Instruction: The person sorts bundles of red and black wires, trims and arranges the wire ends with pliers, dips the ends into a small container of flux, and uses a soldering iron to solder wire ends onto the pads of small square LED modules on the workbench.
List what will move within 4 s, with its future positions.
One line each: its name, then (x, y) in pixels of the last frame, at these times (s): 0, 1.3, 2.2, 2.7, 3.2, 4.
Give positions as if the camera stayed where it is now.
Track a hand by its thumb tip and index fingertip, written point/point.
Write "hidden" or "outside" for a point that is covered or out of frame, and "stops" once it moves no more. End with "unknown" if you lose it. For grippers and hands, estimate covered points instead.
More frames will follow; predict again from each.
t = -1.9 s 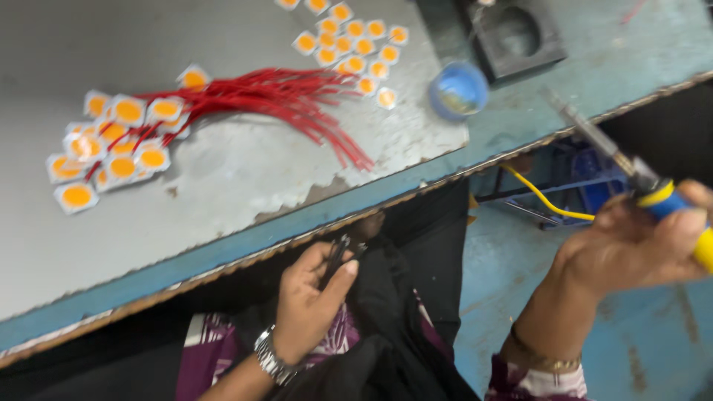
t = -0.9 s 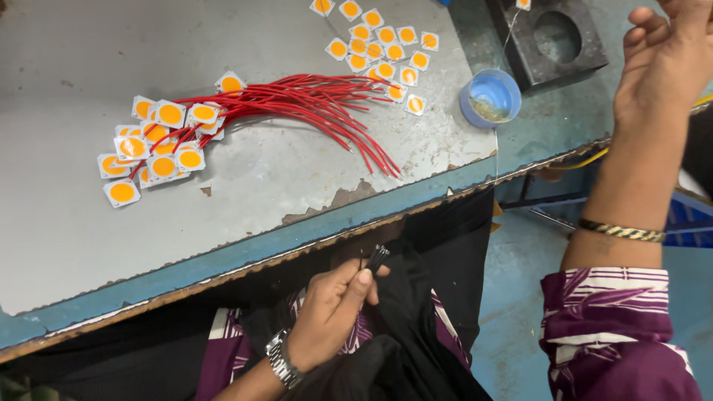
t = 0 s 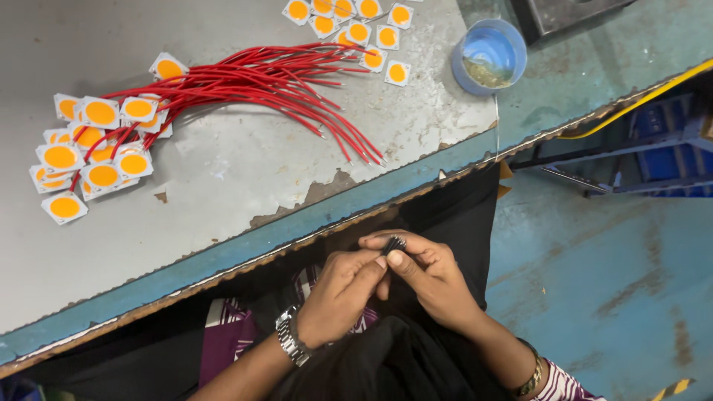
small bunch of black wires: (391, 247) (386, 249) (376, 269) (396, 283) (395, 289) (405, 296)
round blue flux container: (489, 57) (489, 57) (508, 134) (442, 248) (434, 260) (425, 268)
left hand: (381, 259)/(382, 285) (391, 261)/(388, 267) (362, 278)/(366, 282) (387, 288)/(387, 294) (383, 288)/(383, 304) (395, 288)/(391, 308)
right hand: (391, 253)/(371, 245) (400, 253)/(399, 229) (457, 166)/(594, 101) (428, 258)/(513, 266) (422, 257)/(507, 294) (424, 254)/(510, 319)

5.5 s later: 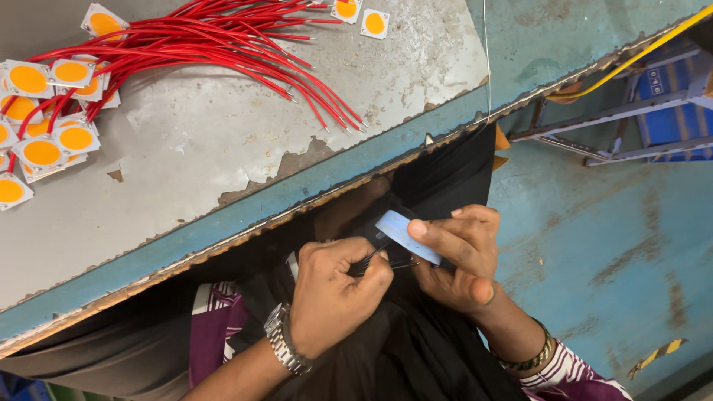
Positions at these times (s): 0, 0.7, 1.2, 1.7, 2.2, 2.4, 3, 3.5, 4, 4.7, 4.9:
small bunch of black wires: (370, 263) (379, 249) (378, 245) (374, 249) (371, 254) (371, 256) (376, 249) (366, 244) (368, 242) (362, 255) (362, 255)
round blue flux container: (409, 237) (431, 213) (424, 213) (416, 224) (407, 233) (405, 236) (423, 217) (420, 216) (415, 218) (398, 234) (398, 233)
left hand: (383, 254)/(368, 272) (373, 246)/(369, 262) (372, 247)/(369, 254) (370, 250)/(361, 259) (374, 256)/(358, 268) (375, 258)/(359, 269) (376, 250)/(363, 261) (377, 246)/(361, 253) (373, 245)/(360, 254) (368, 260)/(354, 267) (369, 259)/(352, 267)
right hand: (414, 230)/(485, 284) (425, 214)/(519, 245) (417, 217)/(510, 242) (407, 228)/(500, 257) (402, 235)/(487, 276) (402, 238)/(456, 267) (414, 226)/(512, 238) (408, 225)/(516, 228) (404, 227)/(507, 227) (391, 240)/(482, 260) (392, 238)/(480, 257)

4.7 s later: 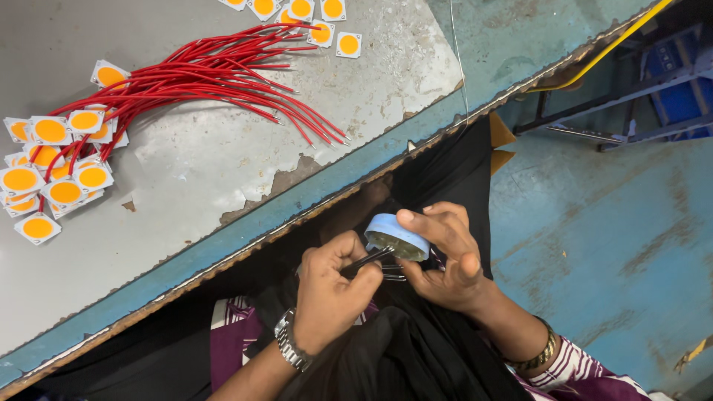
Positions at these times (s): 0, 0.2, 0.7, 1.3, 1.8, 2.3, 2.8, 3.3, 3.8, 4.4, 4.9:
small bunch of black wires: (368, 261) (368, 261) (369, 249) (365, 252) (367, 255) (368, 262) (369, 260) (374, 255) (351, 243) (348, 245) (347, 250)
round blue flux container: (398, 237) (398, 236) (413, 217) (403, 225) (405, 224) (396, 232) (400, 225) (407, 221) (399, 227) (389, 237) (388, 237)
left hand: (374, 265)/(360, 273) (374, 264)/(359, 273) (376, 251)/(372, 250) (376, 254)/(364, 263) (375, 260)/(368, 260) (376, 265)/(363, 273) (376, 262)/(363, 269) (388, 254)/(380, 252) (370, 246)/(369, 252) (369, 245)/(369, 246) (367, 247)/(365, 256)
right hand: (395, 243)/(476, 256) (396, 242)/(474, 253) (407, 229)/(495, 219) (403, 232)/(481, 234) (404, 234)/(480, 232) (399, 242)/(468, 254) (404, 234)/(472, 244) (405, 229)/(487, 228) (398, 251)/(402, 210) (388, 260)/(387, 219) (389, 258)/(410, 208)

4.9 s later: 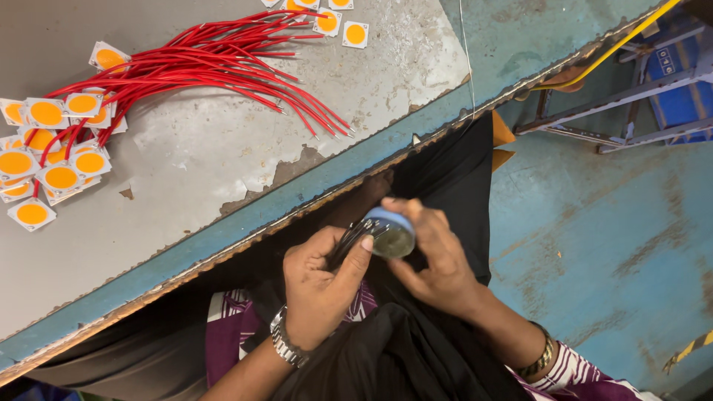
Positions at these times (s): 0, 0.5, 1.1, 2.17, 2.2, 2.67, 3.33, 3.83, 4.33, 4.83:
small bunch of black wires: (346, 245) (362, 257) (369, 262) (369, 260) (369, 261) (371, 262) (320, 258) (231, 245) (140, 230) (46, 215)
round blue flux container: (389, 233) (402, 223) (392, 225) (396, 225) (396, 225) (395, 225) (441, 188) outside stops
left hand: (367, 242)/(365, 251) (376, 258)/(369, 264) (378, 263)/(366, 264) (378, 261)/(370, 262) (379, 261)/(370, 261) (381, 263)/(373, 259) (342, 269)/(332, 275) (96, 316)/(92, 320) (109, 268)/(114, 278) (64, 255)/(93, 266)
right hand: (388, 254)/(412, 204) (400, 243)/(460, 206) (393, 243)/(456, 216) (399, 241)/(456, 212) (398, 241)/(454, 213) (397, 240)/(456, 212) (420, 217)/(558, 156) (471, 47)/outside outside (316, 359)/(301, 346)

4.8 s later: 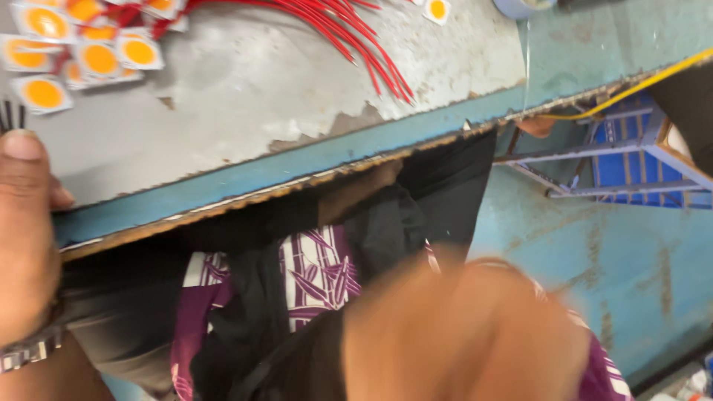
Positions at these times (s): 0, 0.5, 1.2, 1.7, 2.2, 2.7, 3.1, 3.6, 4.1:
small bunch of black wires: (11, 118) outside outside (50, 85) (56, 136) (67, 140) (69, 139) (66, 145) (62, 161)
bunch of LED modules with red wires: (200, 17) (221, 9) (190, 3) (294, 1) (309, 4) outside (296, 3) stops
single LED module with red wire: (42, 95) (42, 95) (42, 95) (42, 95) (42, 95) (147, 105) (157, 104) (174, 114) (176, 128)
left hand: (24, 170)/(54, 191) outside (60, 65)/(34, 88) (109, 61)/(81, 63) (113, 134)/(102, 126) (162, 159)/(150, 101) (162, 157)/(159, 105) (157, 174)/(158, 120) (147, 175)/(132, 154)
right hand: (403, 298)/(402, 279) outside outside (231, 56)/outside (215, 96)/(187, 68) (205, 123)/(202, 102) (231, 127)/(217, 102) (571, 27)/outside outside

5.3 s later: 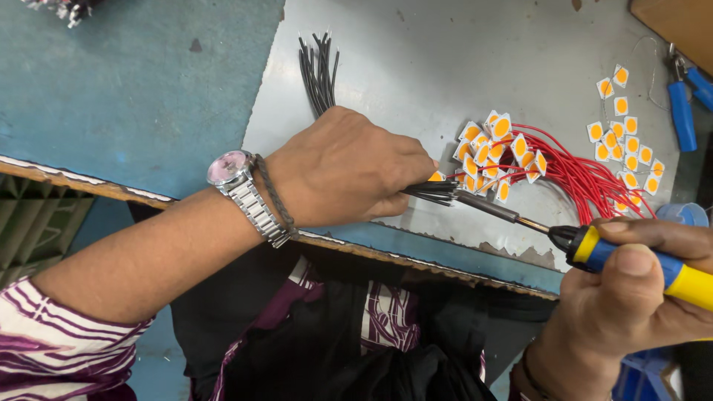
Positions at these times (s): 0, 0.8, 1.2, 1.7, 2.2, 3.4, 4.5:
yellow and blue soldering iron: (590, 247) (584, 237) (592, 233) (583, 226) (609, 217) (523, 170) (481, 177)
small bunch of black wires: (356, 162) (356, 163) (353, 161) (352, 162) (350, 162) (284, 87) (329, 191)
single LED module with red wire: (437, 177) (436, 178) (436, 177) (435, 178) (434, 178) (390, 57) (391, 55)
left hand: (402, 202)/(416, 173) (402, 200)/(410, 175) (399, 197)/(410, 173) (399, 197)/(403, 177) (398, 194)/(406, 174) (362, 84)/(344, 77) (385, 234)/(385, 209)
right hand: (670, 263)/(651, 248) (678, 252)/(676, 233) (687, 244)/(691, 223) (695, 238)/(709, 213) (712, 231)/outside (471, 201)/(502, 185) (431, 218)/(467, 196)

